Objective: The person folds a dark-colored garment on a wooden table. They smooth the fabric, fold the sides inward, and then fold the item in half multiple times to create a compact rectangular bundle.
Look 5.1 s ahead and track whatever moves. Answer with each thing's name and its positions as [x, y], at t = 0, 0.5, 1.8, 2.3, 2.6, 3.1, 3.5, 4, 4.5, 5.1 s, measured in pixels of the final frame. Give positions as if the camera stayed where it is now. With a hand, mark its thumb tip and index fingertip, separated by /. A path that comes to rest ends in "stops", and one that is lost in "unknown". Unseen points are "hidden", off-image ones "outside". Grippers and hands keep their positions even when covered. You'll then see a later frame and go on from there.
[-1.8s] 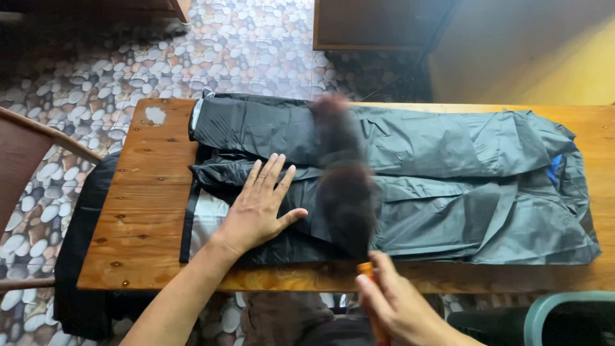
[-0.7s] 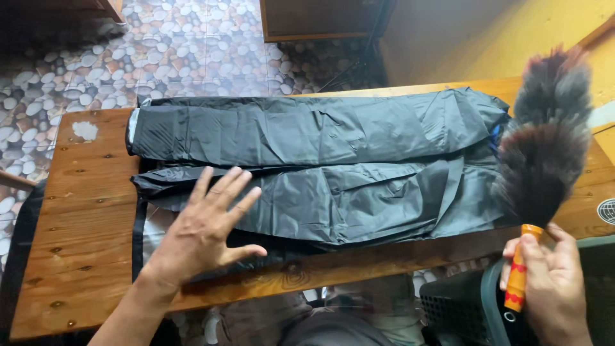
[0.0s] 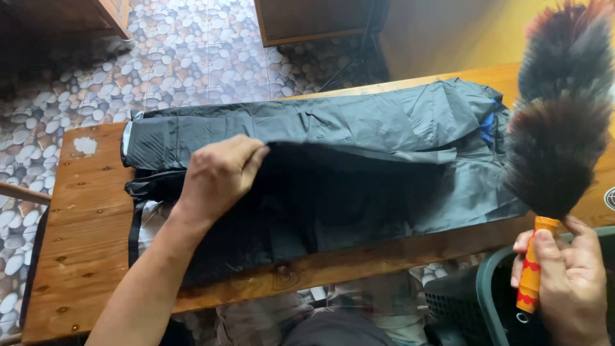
dark gray rain jacket with reflective stripe: [325, 178] [320, 179] [316, 179] [316, 179] [316, 179] [316, 179] [318, 177] [325, 164] [331, 156] [331, 153]
feather duster with orange handle: [555, 154] [376, 174] [349, 201] [557, 153] [553, 126] [542, 115] stops
left hand: [264, 152]/[258, 154] [276, 155]/[270, 134] [194, 149]/[163, 120] [276, 265]/[285, 228] [256, 258]/[267, 229] [183, 281]/[195, 247] [129, 270]/[158, 250] [131, 183]/[119, 183] [153, 150]/[149, 155] [148, 150]/[141, 148]
right hand: [541, 233]/[554, 218] [409, 274]/[415, 230] [401, 277]/[400, 239] [550, 203]/[550, 218] [556, 173]/[574, 160] [499, 234]/[499, 182] [496, 213]/[474, 195] [501, 125]/[505, 111] [455, 104]/[462, 97] [440, 105]/[445, 105]

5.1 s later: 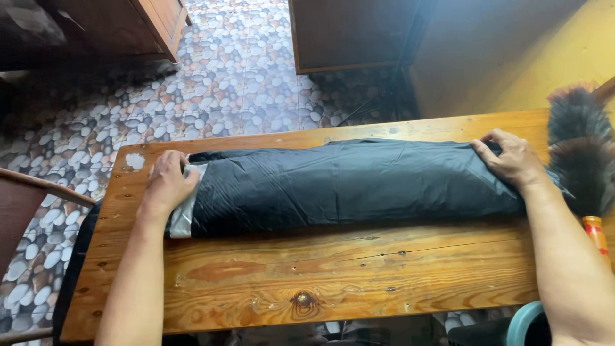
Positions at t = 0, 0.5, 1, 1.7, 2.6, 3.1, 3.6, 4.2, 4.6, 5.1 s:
dark gray rain jacket with reflective stripe: [360, 185] [361, 186] [363, 189] [373, 188] [363, 188] stops
feather duster with orange handle: [583, 173] [583, 173] [583, 173] [583, 173] [583, 173] [583, 173] [531, 273] [248, 244] [450, 205] [574, 195]
left hand: [192, 170]/[187, 168] [379, 160]/[365, 134] [375, 150]/[358, 159] [366, 151]/[363, 144] [215, 169]/[210, 152] [214, 169]/[213, 156] stops
right hand: [474, 144]/[480, 145] [473, 143]/[480, 146] [473, 142]/[480, 147] [412, 164]/[412, 151] [422, 161]/[415, 147] unknown

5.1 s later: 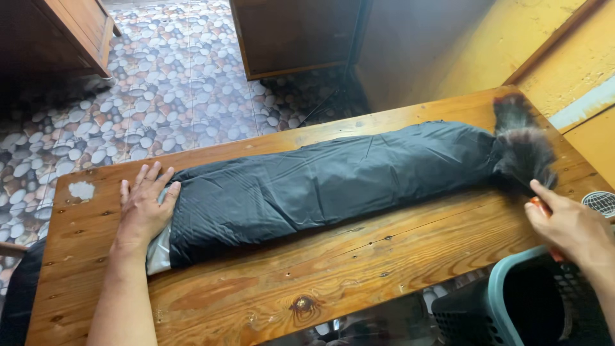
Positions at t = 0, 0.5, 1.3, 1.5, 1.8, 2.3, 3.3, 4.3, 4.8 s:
dark gray rain jacket with reflective stripe: [332, 185] [332, 185] [332, 185] [332, 185] [332, 185] [332, 185] [332, 185] [332, 185] [345, 188]
feather duster with orange handle: [525, 157] [548, 119] stops
left hand: [178, 186]/[174, 171] [178, 183]/[170, 168] [256, 171]/[245, 157] [308, 154]/[296, 142] [369, 143]/[345, 140] [353, 142]/[343, 141] [336, 155]/[324, 137] [211, 179]/[195, 161] [214, 184]/[195, 180]
right hand: [532, 206]/[534, 184] [508, 142]/[520, 119] [422, 139]/[421, 128] [419, 138]/[418, 127] [420, 137]/[419, 128] [506, 110]/[482, 108] [399, 154]/[394, 134] [414, 149]/[406, 125] [420, 153]/[418, 132]

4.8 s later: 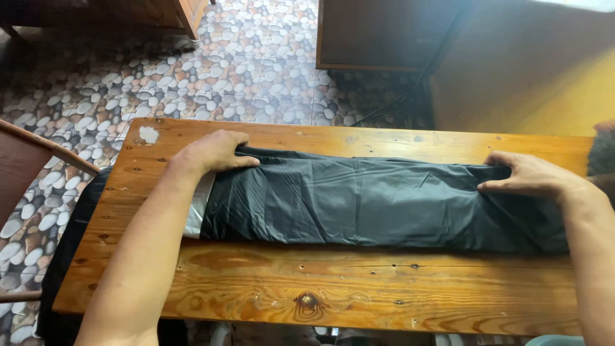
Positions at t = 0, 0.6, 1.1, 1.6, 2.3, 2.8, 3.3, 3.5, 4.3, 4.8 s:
feather duster with orange handle: [603, 168] [603, 168] outside [548, 237] [365, 237] [418, 249] outside outside stops
left hand: [258, 162]/[242, 153] [234, 200]/[236, 203] [220, 224]/[212, 202] [214, 224]/[199, 195] [215, 230]/[198, 196] [208, 230]/[194, 196] [208, 229]/[189, 192] [221, 238]/[214, 199] [259, 253]/[263, 207] [297, 227]/[311, 198]
right hand: [481, 188]/[485, 165] [523, 236]/[509, 215] [606, 264]/outside [519, 292]/[556, 275] [432, 323]/[428, 278] [451, 334]/[450, 288] [605, 247]/outside [596, 248]/outside [534, 234]/[508, 206] [560, 214]/[539, 188]

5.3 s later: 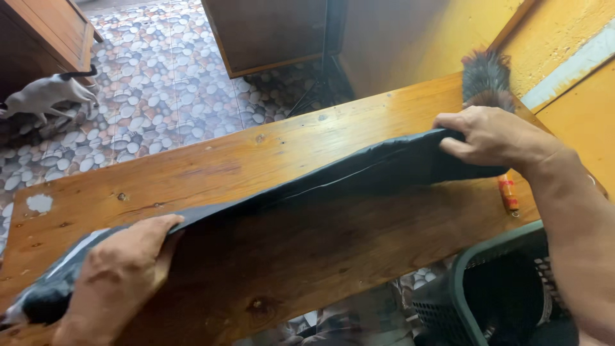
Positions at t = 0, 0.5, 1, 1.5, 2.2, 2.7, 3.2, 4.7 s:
left hand: [174, 238]/[179, 216] [187, 195]/[177, 187] [240, 202]/[224, 173] [244, 204]/[229, 177] [148, 207]/[130, 193] [148, 207]/[130, 193] [149, 203]/[131, 191] [84, 331]/[87, 316]
right hand: [445, 143]/[438, 135] [400, 129]/[402, 119] [348, 160]/[349, 133] [375, 145]/[374, 130] [390, 139]/[383, 127] [436, 115]/[432, 109] unknown

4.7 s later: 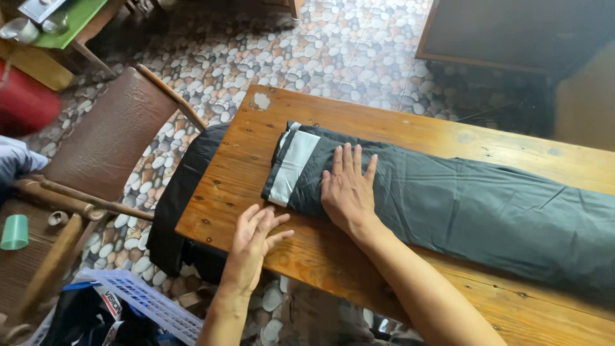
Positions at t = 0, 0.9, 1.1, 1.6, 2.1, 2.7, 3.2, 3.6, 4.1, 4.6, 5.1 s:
dark gray rain jacket with reflective stripe: [442, 207] [447, 206] [447, 205] [456, 205] [468, 207] [481, 209] [481, 211] [478, 210] [474, 207] [479, 205] [483, 209]
left hand: [265, 214]/[262, 202] [325, 185]/[294, 168] [330, 182]/[310, 172] [321, 189]/[312, 185] [326, 194]/[330, 172] [332, 205]/[345, 177] [358, 167]/[356, 128] [349, 152]/[343, 126] [387, 225]/[392, 197] [396, 184]/[384, 183] [402, 254]/[381, 248]
right hand: [326, 173]/[339, 149] [328, 176]/[339, 153] [329, 174]/[339, 153] [334, 170]/[338, 148] [335, 176]/[338, 155] [343, 152]/[395, 120] [370, 167]/[393, 130] [376, 165]/[398, 132] [346, 144]/[363, 107] [367, 160]/[376, 124] [376, 164]/[380, 135]

